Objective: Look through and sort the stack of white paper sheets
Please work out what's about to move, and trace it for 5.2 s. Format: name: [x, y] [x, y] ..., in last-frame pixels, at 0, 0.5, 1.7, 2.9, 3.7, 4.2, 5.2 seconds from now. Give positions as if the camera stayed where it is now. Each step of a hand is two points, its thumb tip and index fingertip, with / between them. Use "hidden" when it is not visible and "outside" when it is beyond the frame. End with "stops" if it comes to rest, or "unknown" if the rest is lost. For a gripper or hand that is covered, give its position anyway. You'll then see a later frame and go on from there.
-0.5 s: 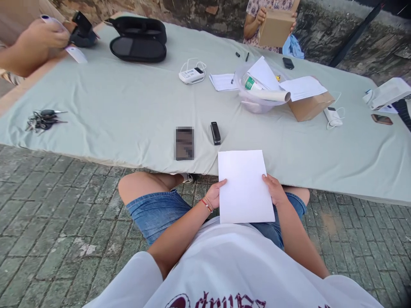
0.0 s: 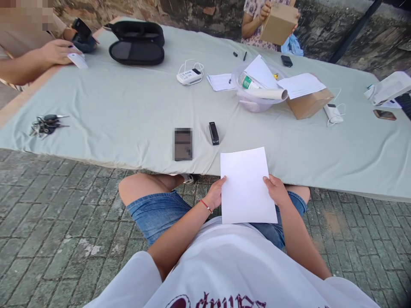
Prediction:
stack of white paper sheets: [247, 186] [246, 184] [243, 188] [241, 183] stops
left hand: [227, 177]/[231, 179] [223, 177]/[225, 178] [225, 179]/[226, 181] [222, 175]/[222, 181] [224, 176]/[223, 180] [220, 187]/[221, 190] [218, 184]/[219, 190]
right hand: [263, 177]/[260, 179] [263, 177]/[260, 178] [260, 157]/[256, 158] [262, 189]/[256, 189] [263, 190]/[257, 189] [259, 191]/[252, 191] [259, 189]/[254, 191]

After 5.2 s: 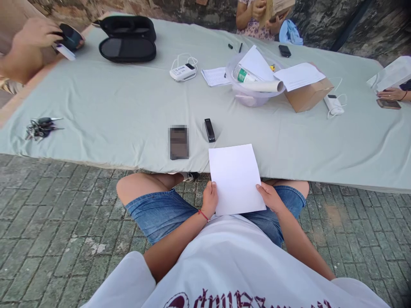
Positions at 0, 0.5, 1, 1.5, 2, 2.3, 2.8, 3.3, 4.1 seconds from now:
stack of white paper sheets: [236, 179] [239, 178] [243, 178] [253, 176] [247, 182] [246, 178] [242, 178] [242, 177] [239, 177]
right hand: [257, 186]/[251, 188] [277, 195]/[263, 188] [251, 197]/[256, 188] [260, 200]/[266, 189] [277, 193]/[273, 188] [269, 197]/[266, 189] [265, 183]/[260, 179] [265, 183]/[260, 178] [263, 180]/[264, 168]

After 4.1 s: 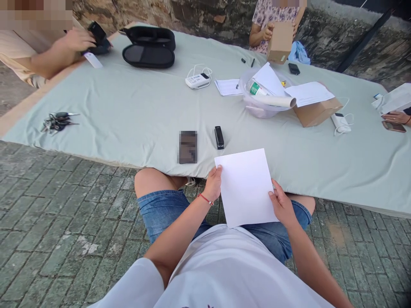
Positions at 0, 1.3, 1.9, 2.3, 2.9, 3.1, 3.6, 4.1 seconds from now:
left hand: [222, 164]/[225, 165] [239, 164]/[244, 163] [226, 161]/[232, 160] [220, 159]/[224, 160] [224, 169]/[228, 170] [222, 172]/[226, 174] [223, 172]/[227, 172] [221, 171]/[223, 173]
right hand: [271, 193]/[272, 180] [255, 160]/[247, 153] [266, 162]/[260, 163] [265, 178]/[257, 176] [261, 183]/[256, 184] [260, 180]/[255, 182] [265, 178]/[260, 181] [263, 185]/[257, 184]

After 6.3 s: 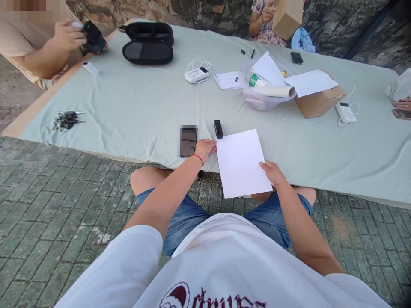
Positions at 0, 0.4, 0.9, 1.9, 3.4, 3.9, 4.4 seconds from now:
stack of white paper sheets: [243, 163] [242, 164] [241, 166] [241, 165] [240, 166] [245, 181] [248, 181]
right hand: [259, 162]/[255, 164] [258, 163]/[255, 164] [258, 163]/[256, 160] [259, 163]/[257, 164] [260, 163]/[257, 168] [265, 176]/[261, 180] [270, 183]/[266, 185]

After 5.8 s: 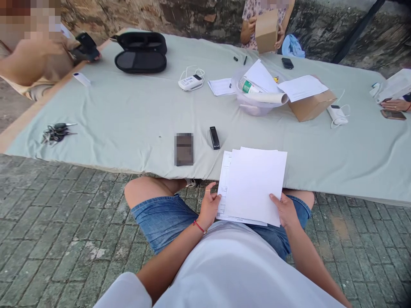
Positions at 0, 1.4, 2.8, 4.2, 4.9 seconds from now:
left hand: [223, 194]/[216, 184] [223, 194]/[223, 190] [225, 188]/[223, 192] [219, 190]/[219, 188] [222, 190]/[218, 188]
right hand: [271, 195]/[269, 189] [272, 194]/[271, 189] [270, 194]/[269, 190] [280, 192]/[280, 188] [274, 192]/[272, 190]

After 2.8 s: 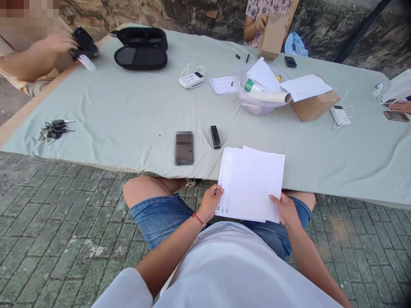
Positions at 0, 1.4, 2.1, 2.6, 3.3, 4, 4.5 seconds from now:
stack of white paper sheets: [252, 184] [259, 183] [250, 184] [246, 183] [242, 186] [241, 189] [238, 190]
left hand: [226, 190]/[223, 193] [219, 191]/[219, 189] [222, 191]/[218, 189] [221, 190]/[214, 184] [225, 196]/[223, 196] [228, 192]/[231, 192] [228, 197]/[229, 193]
right hand: [270, 196]/[270, 191] [281, 194]/[281, 190] [275, 194]/[273, 191] [267, 191]/[264, 190] [267, 196]/[263, 195] [263, 201]/[258, 201] [258, 198]/[260, 203]

